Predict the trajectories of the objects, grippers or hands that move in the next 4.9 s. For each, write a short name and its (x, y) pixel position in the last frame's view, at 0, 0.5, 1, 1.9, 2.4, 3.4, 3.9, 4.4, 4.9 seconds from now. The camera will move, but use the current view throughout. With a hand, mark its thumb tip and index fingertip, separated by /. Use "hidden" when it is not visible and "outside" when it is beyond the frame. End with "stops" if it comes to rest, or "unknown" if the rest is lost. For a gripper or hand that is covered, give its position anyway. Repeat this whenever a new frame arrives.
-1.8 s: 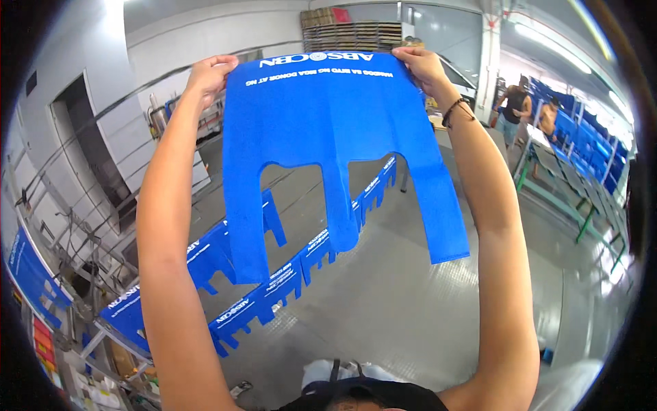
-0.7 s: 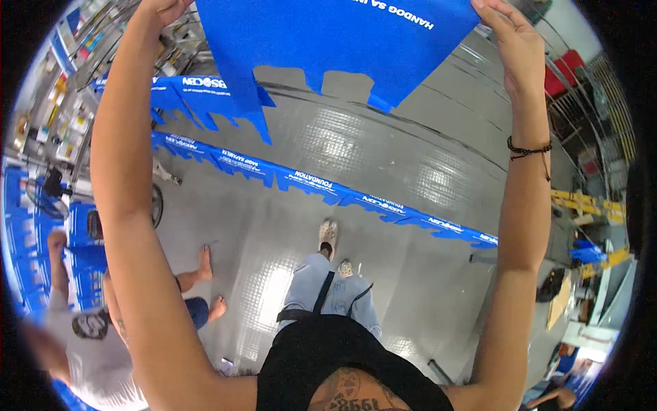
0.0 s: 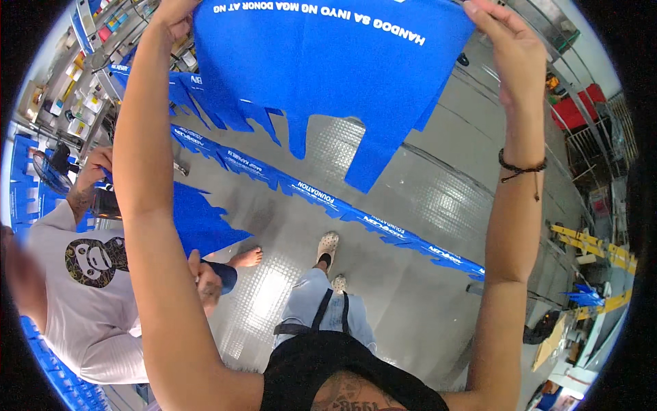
blue printed tote bag: (323, 67) (344, 94) (337, 121) hidden hidden hidden hidden hidden hidden
left hand: outside (263, 28)/(265, 25) (277, 62)/(275, 56) (321, 158)/(317, 147) (292, 369)/(287, 361) (167, 381)/(167, 378) (124, 344)/(126, 342) (58, 323)/(58, 323) unknown
right hand: (473, 1)/(471, 4) (446, 74)/(449, 71) (422, 116)/(426, 113) (411, 275)/(413, 273) (307, 379)/(304, 376) (218, 295)/(222, 294) (99, 296)/(101, 296) (93, 271)/(96, 269) unknown

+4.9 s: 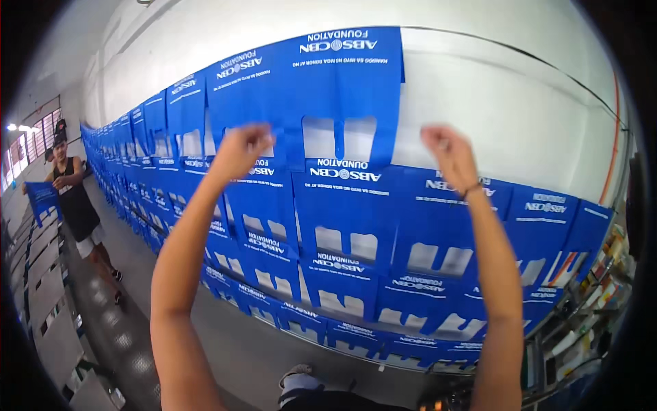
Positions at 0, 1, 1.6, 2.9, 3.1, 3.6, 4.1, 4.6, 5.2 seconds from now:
blue printed tote bag: (349, 90) (349, 90) (349, 90) (349, 90) (349, 90) (349, 90) (349, 90) (349, 90) (333, 88)
left hand: (274, 143)/(266, 131) (226, 110)/(223, 110) unknown
right hand: (426, 138)/(426, 135) (290, 62)/(288, 56) (118, 291)/(106, 277) unknown

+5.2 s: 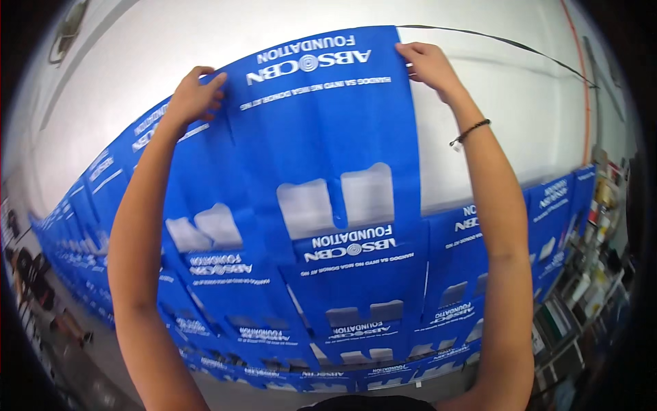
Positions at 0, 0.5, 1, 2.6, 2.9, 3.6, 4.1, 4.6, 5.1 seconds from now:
blue printed tote bag: (320, 128) (332, 122) (355, 123) hidden hidden hidden hidden hidden hidden
left hand: (224, 73)/(214, 73) (219, 72)/(216, 72) (253, 47)/(243, 68) unknown
right hand: (398, 45)/(398, 52) (413, 18)/(414, 23) (440, 27)/(447, 36) unknown

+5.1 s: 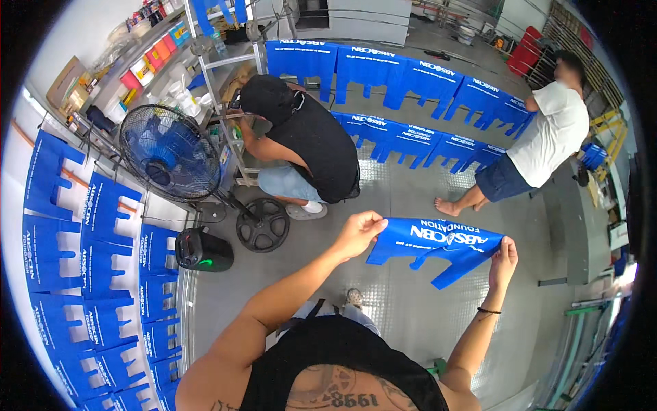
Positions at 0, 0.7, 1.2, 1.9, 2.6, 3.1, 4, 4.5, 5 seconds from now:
blue printed tote bag: (436, 247) (480, 231) (489, 227) hidden hidden hidden hidden hidden hidden
left hand: (385, 223)/(386, 227) (443, 174)/(441, 176) (462, 171)/(460, 174) (213, 369)/(214, 370) (197, 399)/(201, 398) outside unknown
right hand: (507, 239)/(502, 240) (531, 250)/(528, 250) (519, 269)/(515, 265) (346, 288)/(349, 294) (155, 338)/(157, 336) unknown

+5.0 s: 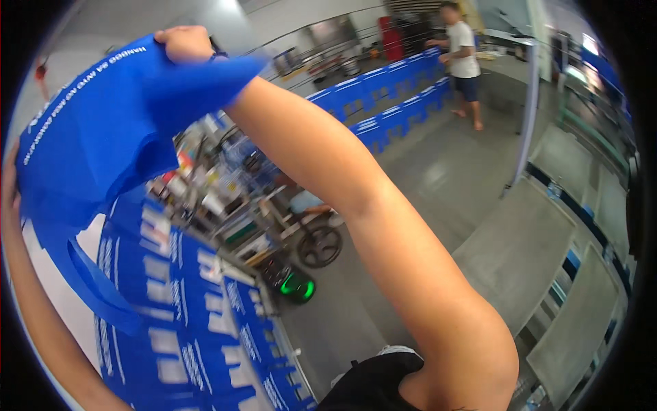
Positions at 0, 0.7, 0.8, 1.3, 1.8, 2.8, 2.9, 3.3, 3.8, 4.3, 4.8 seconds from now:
blue printed tote bag: (97, 139) (342, 78) (363, 83) (411, 91) (425, 87) hidden hidden hidden hidden hidden hidden
left hand: (36, 125)/(46, 126) (295, 52)/(297, 60) (321, 54)/(324, 62) (384, 72)/(386, 73) (393, 79)/(392, 82) (398, 193)/(398, 194) (392, 221)/(393, 223) (401, 289)/(404, 291) (401, 402)/(405, 403) outside unknown
right hand: (157, 36)/(159, 37) (383, 43)/(383, 46) (400, 50)/(399, 54) (444, 79)/(443, 82) (447, 93)/(448, 94) (366, 270)/(365, 271) (363, 272)/(364, 274) (326, 336)/(326, 336) (316, 361)/(318, 361) outside unknown

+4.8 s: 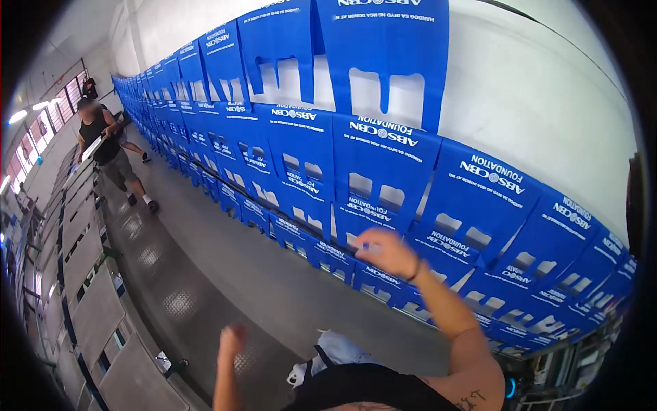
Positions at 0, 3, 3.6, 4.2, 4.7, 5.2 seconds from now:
blue printed tote bag: hidden (81, 154) (81, 154) (81, 154) (86, 199) (209, 209)
left hand: (246, 331)/(244, 329) (163, 65)/(156, 55) (86, 264)/(82, 258) (68, 212)/(58, 211) (62, 211)/(64, 210) (163, 180)/(158, 190)
right hand: (362, 253)/(358, 244) (392, 133)/(393, 134) (156, 162)/(156, 159) (108, 172)/(111, 161) (123, 177)/(124, 176) (251, 252)/(251, 257)

